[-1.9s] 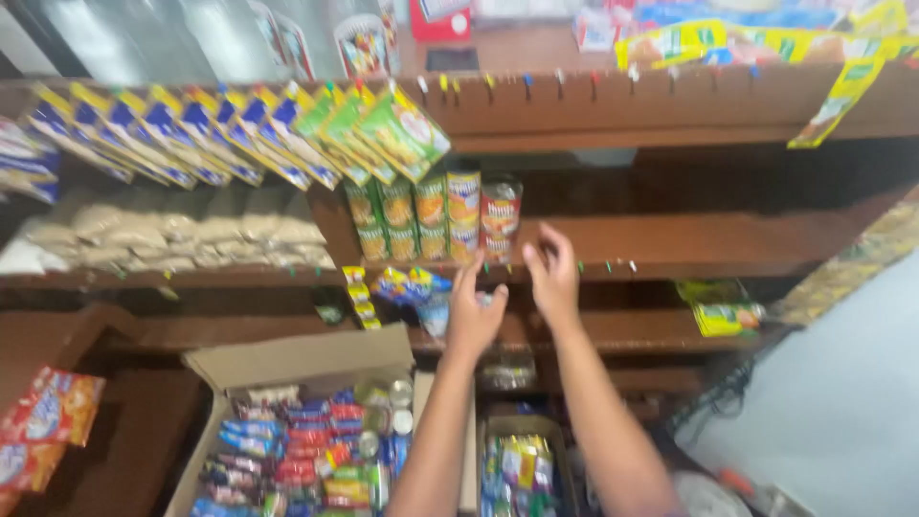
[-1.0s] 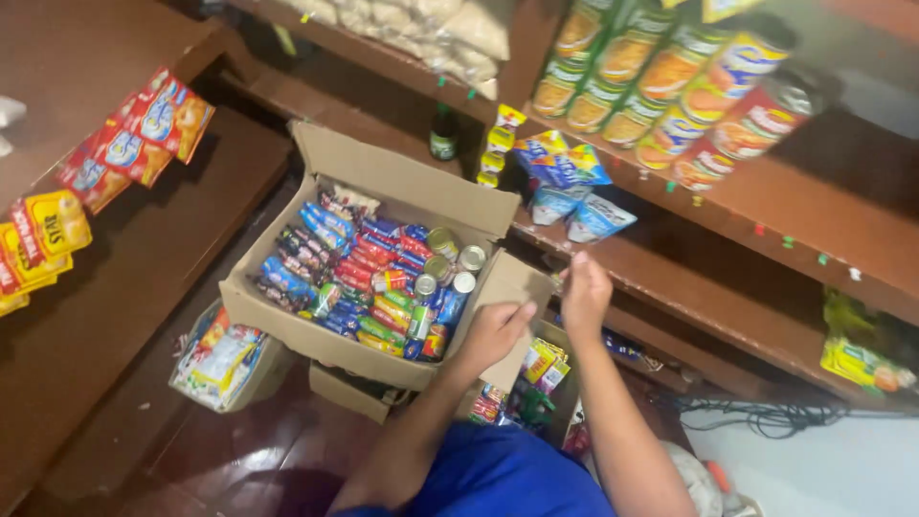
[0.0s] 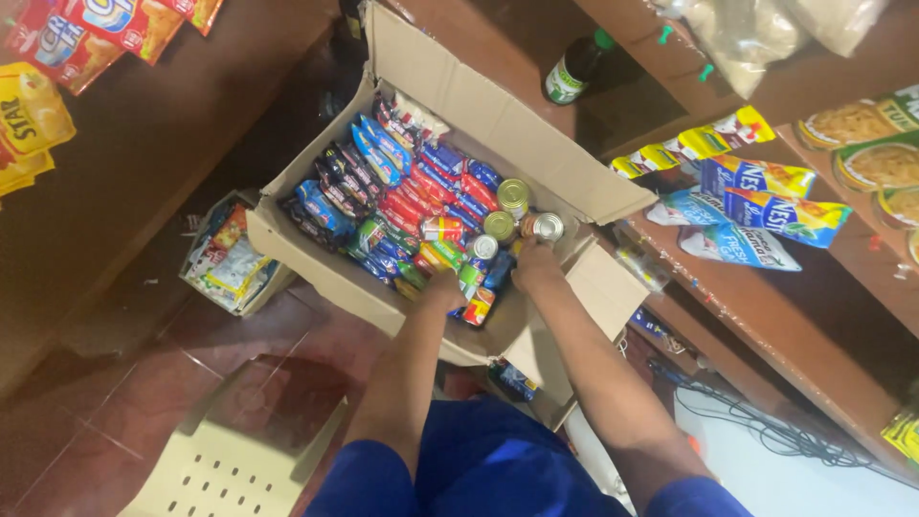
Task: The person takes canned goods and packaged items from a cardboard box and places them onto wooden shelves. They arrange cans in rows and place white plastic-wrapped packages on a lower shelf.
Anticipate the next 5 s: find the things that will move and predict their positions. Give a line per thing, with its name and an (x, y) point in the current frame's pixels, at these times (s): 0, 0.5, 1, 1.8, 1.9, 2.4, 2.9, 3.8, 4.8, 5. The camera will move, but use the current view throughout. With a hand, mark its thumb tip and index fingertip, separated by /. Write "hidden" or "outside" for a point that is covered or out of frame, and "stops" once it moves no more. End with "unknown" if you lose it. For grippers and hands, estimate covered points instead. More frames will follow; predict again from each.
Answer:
green 555 sardine can: (468, 279) (469, 281) (467, 278) (474, 259) (474, 262) (488, 251) (515, 227) (521, 224) (550, 224) (550, 224)
green 555 sardine can: (368, 236) (368, 236) (368, 236) (368, 236) (368, 236) (418, 249) (481, 266) (504, 267) (527, 264) (527, 266)
green 555 sardine can: (482, 250) (482, 250) (482, 250) (482, 250) (482, 250) (482, 250) hidden hidden (488, 231) (490, 225)
left hand: (467, 305)/(453, 280) (465, 308)/(453, 293) (459, 301)/(449, 280) (466, 275)/(472, 272) (449, 254)/(447, 247) (390, 228)/(388, 209) (478, 275)/(484, 216) (510, 273)/(509, 222) (476, 239)/(478, 214) (492, 235)/(489, 203)
right hand: (513, 270)/(537, 235) (519, 259)/(521, 234) (496, 276)/(509, 239) (470, 233)/(471, 241) (470, 242)/(476, 244) (499, 252)/(477, 238) (529, 211)/(516, 203) (526, 213)/(511, 203) (555, 218)/(527, 230) (551, 223)/(525, 237)

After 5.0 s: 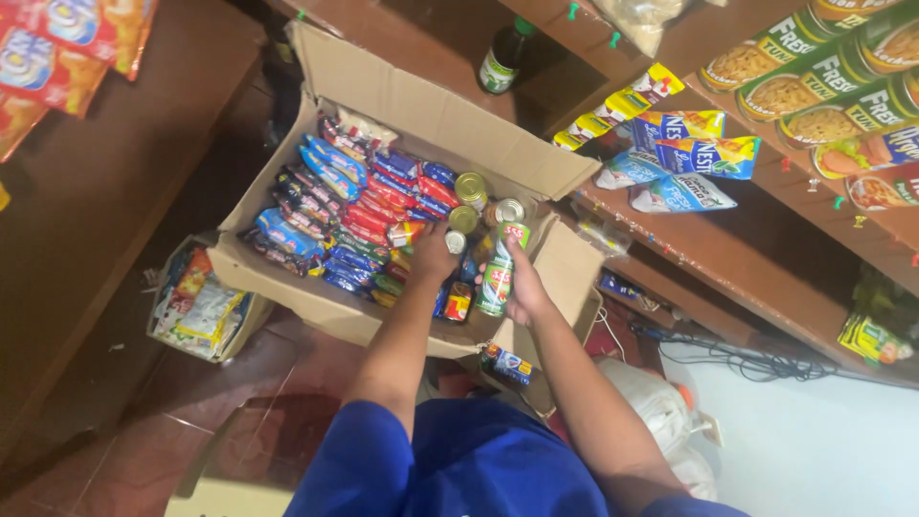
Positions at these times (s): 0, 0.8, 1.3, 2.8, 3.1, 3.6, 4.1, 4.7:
green 555 sardine can: (510, 244) (497, 254) (477, 272) (512, 272) (566, 279) (719, 341) (833, 356) outside
green 555 sardine can: (495, 289) (493, 302) (487, 322) (508, 323) (553, 330) (697, 386) (805, 402) outside
green 555 sardine can: (452, 244) (442, 246) (436, 238) (521, 224) (594, 234) (790, 311) outside outside
left hand: (456, 253)/(448, 221) (437, 225)/(447, 218) (430, 212)/(441, 209) (528, 220)/(534, 211) (596, 241)/(602, 220) (776, 345)/(774, 305) (911, 389)/(905, 344) outside
right hand: (512, 238)/(490, 255) (500, 244)/(479, 263) (477, 268)/(465, 284) (541, 252)/(492, 258) (601, 268)/(551, 264) (752, 332)/(700, 305) (850, 350)/(809, 310) outside

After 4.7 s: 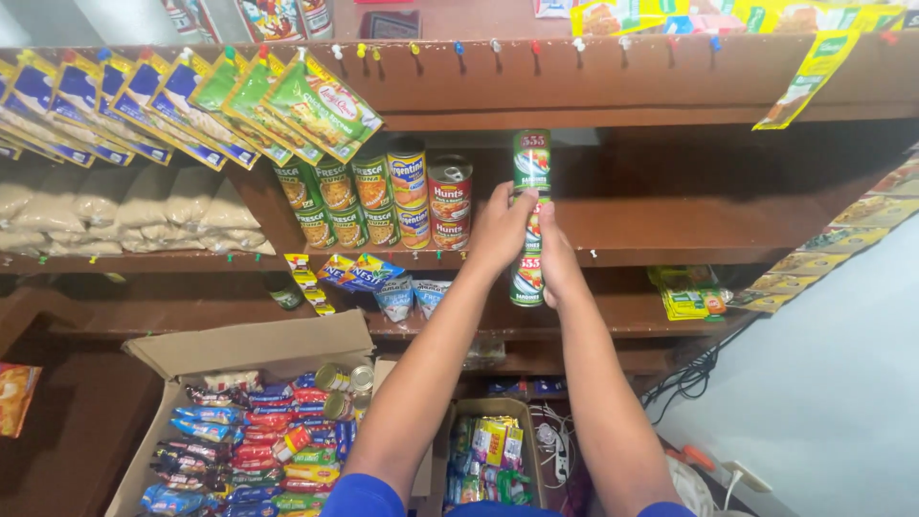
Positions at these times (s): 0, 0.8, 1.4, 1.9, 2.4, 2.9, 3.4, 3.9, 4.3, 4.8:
green 555 sardine can: (530, 230) (584, 216) (567, 163) (562, 161) (562, 163) (564, 159) (566, 162) (550, 162) (532, 166) (534, 168)
green 555 sardine can: (527, 280) (572, 269) (555, 202) stops
green 555 sardine can: (531, 162) (513, 190) (525, 203) (521, 198) (520, 196) (520, 194) (522, 197) stops
left hand: (531, 191)/(524, 185) (527, 207)/(511, 196) (538, 225)/(508, 195) (537, 216)/(518, 187) (536, 214)/(519, 187) (537, 212)/(517, 185) (536, 215)/(518, 186) (540, 217)/(520, 190) (538, 218)/(519, 189) (540, 209)/(516, 173)
right hand: (552, 205)/(515, 210) (602, 201)/(565, 220) (589, 163)/(565, 161) (586, 160)/(565, 156) (584, 167)/(561, 162) (575, 173)/(561, 161) (564, 185)/(569, 169) (544, 175)/(558, 150) (526, 194)/(552, 168) (566, 181)/(564, 166)

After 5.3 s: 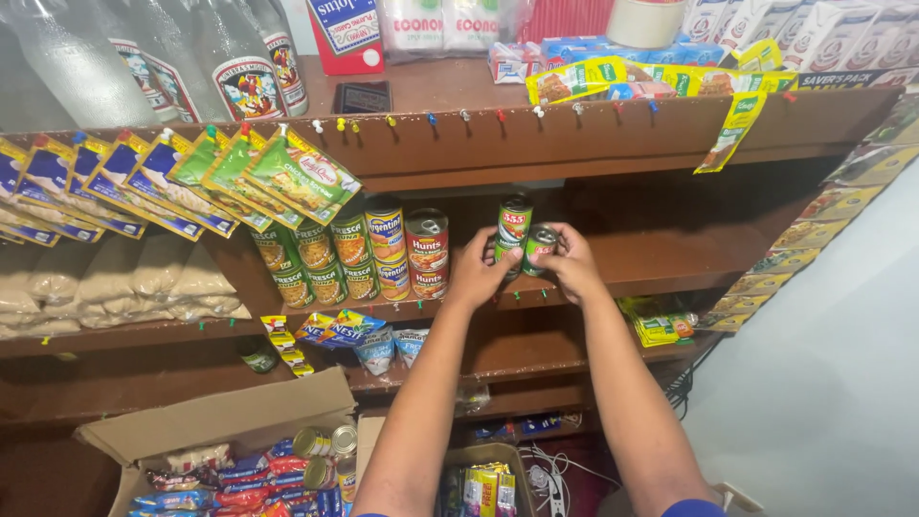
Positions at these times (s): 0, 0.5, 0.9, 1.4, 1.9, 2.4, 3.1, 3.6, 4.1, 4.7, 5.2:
green 555 sardine can: (513, 221) (517, 224) (513, 217) (512, 219) (509, 220) (450, 211) (421, 208) (420, 201) (421, 202) (451, 209) (460, 220)
green 555 sardine can: (537, 251) (550, 198) (535, 193) (516, 191) (511, 196) (450, 194) hidden hidden hidden (450, 191) (460, 193)
green 555 sardine can: (507, 256) (511, 259) (505, 252) (505, 251) (503, 256) (451, 248) hidden hidden hidden (450, 248) (458, 261)
left hand: (520, 253)/(504, 230) (522, 254)/(503, 232) (518, 249)/(501, 230) (516, 246)/(503, 228) (510, 267)/(484, 229) (443, 307)/(422, 284) (430, 307)/(405, 290) stops
right hand: (530, 260)/(535, 231) (548, 187)/(556, 159) (548, 170)/(552, 160) (519, 191)/(521, 171) (510, 250)/(511, 232) (455, 239)/(458, 219) (432, 244)/(428, 226) (431, 249)/(425, 232) (431, 246)/(425, 232) (456, 243)/(448, 235) (466, 251)/(461, 228)

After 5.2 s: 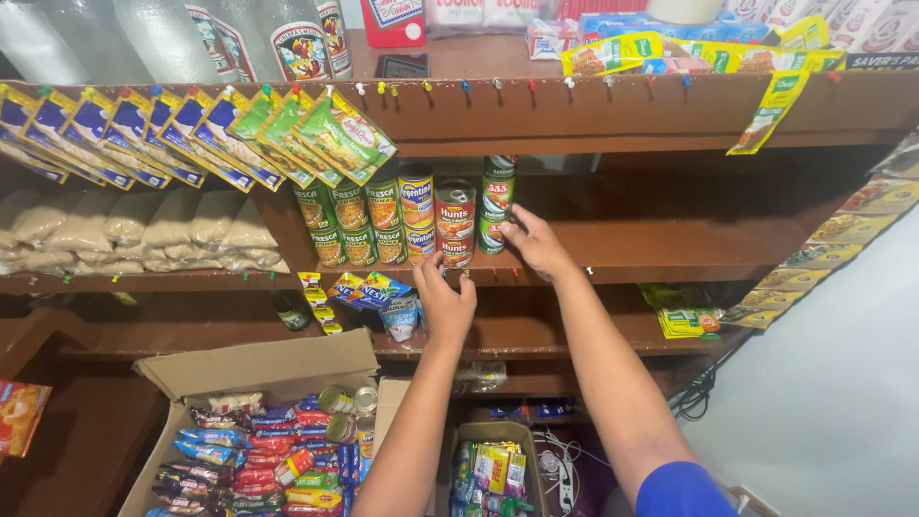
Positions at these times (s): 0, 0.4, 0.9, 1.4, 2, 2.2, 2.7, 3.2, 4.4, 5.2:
green 555 sardine can: (497, 194) (496, 193) (491, 189) (465, 178) (461, 175) (460, 173) (462, 178) (452, 175) hidden hidden
green 555 sardine can: (500, 165) (498, 164) (493, 165) (465, 163) (460, 161) (459, 159) (462, 164) (450, 161) hidden hidden
left hand: (462, 276)/(438, 252) (465, 277)/(437, 251) (465, 275)/(437, 251) (465, 275)/(436, 249) (467, 274)/(437, 249) (467, 274)/(437, 249) (467, 278)/(438, 251) (464, 278)/(432, 251) (335, 453)/(330, 459) (357, 499)/(344, 501)
right hand: (500, 225)/(497, 203) (494, 226)/(494, 207) (492, 217)/(493, 200) (469, 210)/(470, 189) (470, 204)/(465, 193) (470, 205)/(465, 189) (471, 152)/(472, 145) (458, 149)/(460, 133) (386, 381)/(377, 393) (362, 500)/(357, 487)

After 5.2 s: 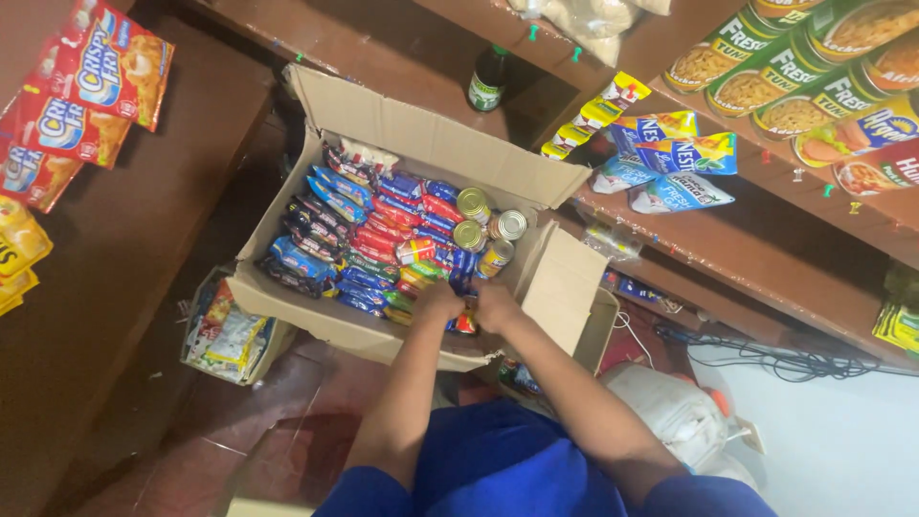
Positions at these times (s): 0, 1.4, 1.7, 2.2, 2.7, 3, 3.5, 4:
orange and yellow CDO can: (416, 251) (403, 244) (427, 250) (426, 251) (434, 251) (447, 250) (591, 242) outside
orange and yellow CDO can: (465, 320) (447, 286) (463, 286) (470, 279) (480, 277) (489, 277) (596, 310) (886, 399)
left hand: (464, 303)/(445, 293) (423, 244)/(413, 234) (421, 243)/(421, 232) (436, 257)/(421, 234) (441, 263)/(431, 239) (454, 259)/(447, 239) (592, 261)/(595, 243) outside
right hand: (471, 309)/(468, 292) (466, 288)/(457, 280) (483, 276)/(469, 278) (489, 262)/(470, 270) (500, 252)/(472, 269) (511, 255)/(480, 263) (607, 300)/(581, 269) (867, 388)/(843, 317)

